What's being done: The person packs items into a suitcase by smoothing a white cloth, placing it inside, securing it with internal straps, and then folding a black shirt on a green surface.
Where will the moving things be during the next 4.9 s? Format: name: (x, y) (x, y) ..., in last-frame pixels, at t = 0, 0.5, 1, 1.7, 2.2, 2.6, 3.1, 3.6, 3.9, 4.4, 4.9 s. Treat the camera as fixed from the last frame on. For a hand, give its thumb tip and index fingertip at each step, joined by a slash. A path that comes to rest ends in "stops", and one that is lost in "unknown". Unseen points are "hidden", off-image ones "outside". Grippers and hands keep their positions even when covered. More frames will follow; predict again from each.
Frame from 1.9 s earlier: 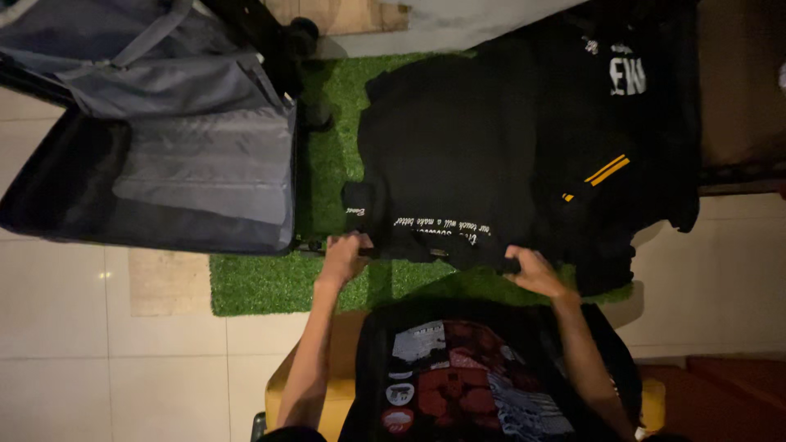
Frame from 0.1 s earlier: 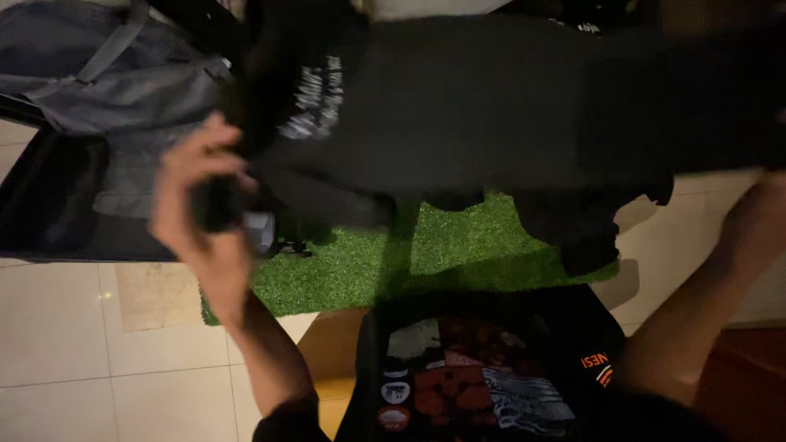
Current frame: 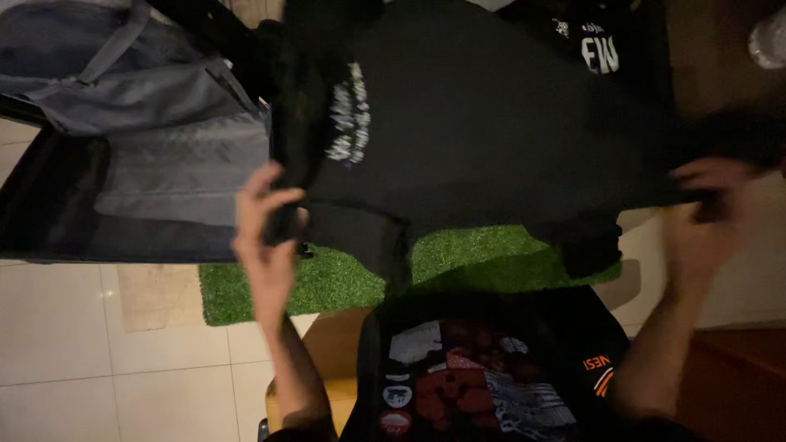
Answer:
black T-shirt with white lettering: (473, 129) (459, 171) (442, 176) (431, 189) (430, 184) (455, 172) (464, 163) (479, 164) (480, 154) (468, 154) (459, 159)
left hand: (299, 216)/(297, 196) (376, 248)/(351, 246) (320, 285)/(311, 267) (323, 321)/(329, 308) (346, 206)/(329, 183) (356, 186)/(334, 167) (362, 145)/(338, 124) (346, 102)/(332, 99) (340, 88)/(325, 77) (381, 201)/(355, 180) (380, 213)/(355, 193)
right hand: (672, 202)/(682, 198) (536, 253)/(539, 245) (529, 283)/(531, 274) (527, 290)/(522, 278) (495, 209)/(498, 188) (524, 184)/(533, 171) (539, 87)/(554, 68) (607, 79)/(628, 60) (618, 65)/(655, 43) (483, 203)/(499, 178) (536, 203)/(553, 188)

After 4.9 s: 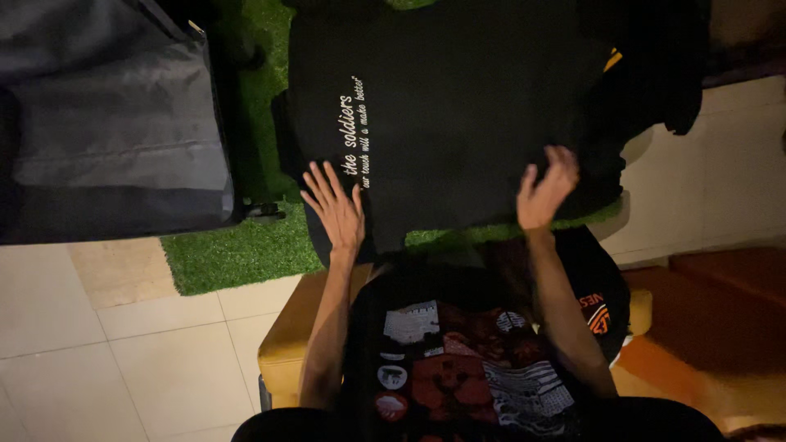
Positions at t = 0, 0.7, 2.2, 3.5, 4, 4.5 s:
black T-shirt with white lettering: (442, 117) (448, 111) (453, 107) (458, 113) (443, 88) (443, 89)
right hand: (531, 165)/(551, 147) (605, 119)/(610, 124) (569, 186)/(580, 188) (574, 203)/(579, 185) (577, 121)/(597, 115) (573, 152)/(591, 142)

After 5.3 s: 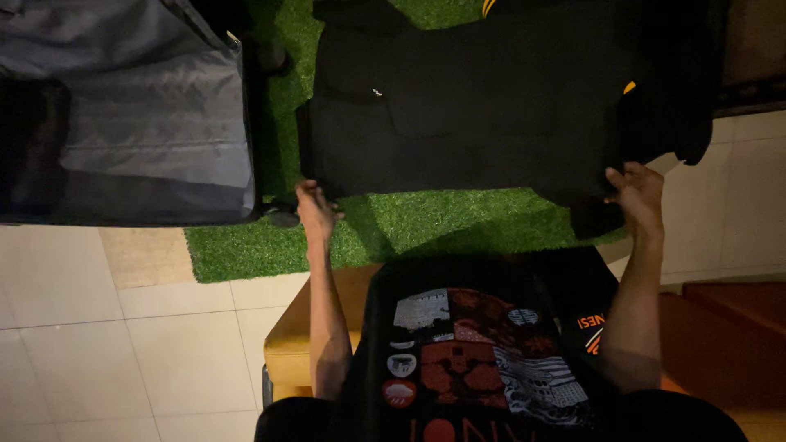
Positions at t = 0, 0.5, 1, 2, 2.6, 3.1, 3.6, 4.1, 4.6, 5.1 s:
black T-shirt with white lettering: (461, 110) (461, 116) (461, 115) (456, 114) (446, 131) (445, 152) (441, 149) (434, 147) (441, 141) (434, 146)
left hand: (311, 188)/(313, 184) (319, 199)/(302, 190) (462, 202)/(458, 166) (365, 203)/(377, 183) (306, 222)/(311, 205) (343, 241)/(338, 218) (359, 221)/(349, 193) (351, 201)/(345, 177) (340, 151)/(331, 135) (356, 169)/(352, 159)
right hand: (607, 167)/(611, 164) (607, 170)/(626, 162) (525, 193)/(531, 158) (567, 198)/(565, 182) (579, 219)/(572, 211) (561, 223)/(560, 204) (458, 218)/(472, 187) (462, 196)/(464, 178) (391, 159)/(399, 143) (401, 163)/(408, 155)

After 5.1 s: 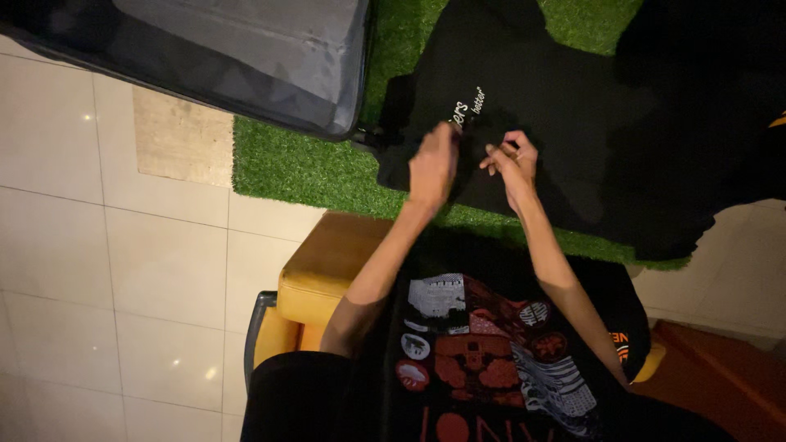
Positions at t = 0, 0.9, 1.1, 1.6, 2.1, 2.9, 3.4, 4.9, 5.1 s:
black T-shirt with white lettering: (540, 141) (541, 137) (541, 138) (542, 137) (547, 138) (564, 138) (558, 134) (561, 144) (562, 138)
left hand: (450, 143)/(449, 131) (413, 131)/(413, 121) (419, 134)/(413, 145) (405, 166)/(405, 141) (435, 168)/(433, 136) (440, 172)/(430, 139) (400, 174)/(373, 173) (480, 127)/(463, 95) (468, 80)/(456, 56)
right hand: (489, 148)/(499, 141) (500, 143)/(492, 149) (477, 160)/(483, 150) (479, 165)/(482, 151) (493, 157)/(501, 146) (500, 187)/(521, 157) (638, 238)/(642, 238) (617, 184)/(642, 163) (671, 159)/(687, 138)

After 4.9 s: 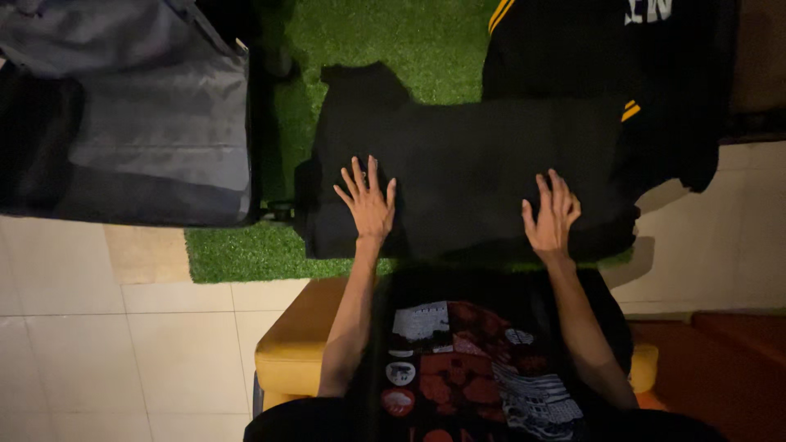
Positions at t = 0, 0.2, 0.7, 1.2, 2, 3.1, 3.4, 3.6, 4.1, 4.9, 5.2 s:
black T-shirt with white lettering: (464, 178) (457, 175) (465, 180) (462, 174) (451, 200) (444, 205) (445, 207) (438, 210) (440, 208) (446, 203) (450, 205)
left hand: (391, 180)/(368, 158) (366, 146)/(349, 130) (342, 103)/(342, 63) (339, 76)/(342, 47) (329, 241)/(333, 221) (319, 248)/(334, 230) (324, 252)/(334, 235) (321, 251)/(333, 237) (329, 189)/(305, 165) (329, 205)/(329, 179) (337, 161)/(335, 136)
right hand: (526, 200)/(542, 176) (554, 171)/(559, 151) (578, 123)/(584, 97) (586, 120)/(591, 112) (567, 203)/(572, 192) (586, 171)/(606, 159) (421, 234)/(422, 203) (373, 244)/(366, 204) (386, 194)/(395, 177) (390, 197)/(390, 181) (387, 182)/(383, 165)

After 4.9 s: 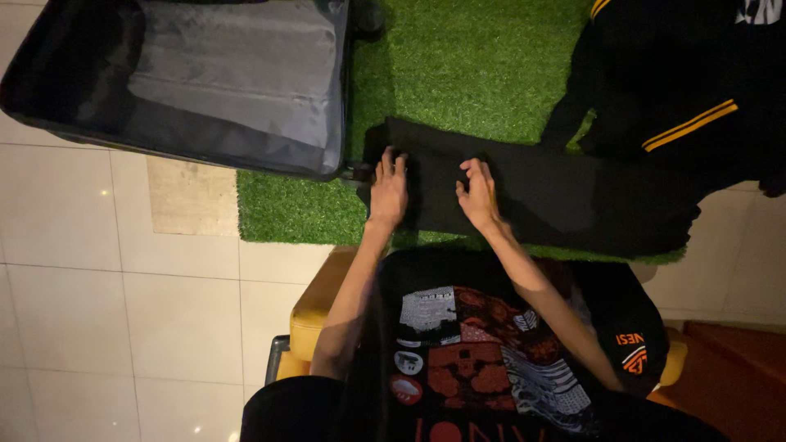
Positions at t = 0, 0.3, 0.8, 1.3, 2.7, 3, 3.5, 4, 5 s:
black T-shirt with white lettering: (522, 196) (525, 199) (525, 191) (517, 192) (525, 187) (527, 184) (536, 186) (529, 184) (544, 183)
left hand: (398, 180)/(404, 153) (408, 137)/(412, 110) (402, 114)/(395, 86) (439, 188)/(432, 153) (436, 148)/(431, 117) (438, 149)/(423, 116) (465, 149)/(458, 118) (501, 132)/(498, 122) (564, 64)/(570, 45)
right hand: (459, 182)/(464, 166) (465, 165)/(466, 147) (451, 173)/(456, 141) (465, 179)/(466, 153) (455, 168)/(454, 145) (451, 176)/(459, 145) (576, 176)/(581, 158) (627, 155)/(632, 152) (651, 181)/(654, 166)

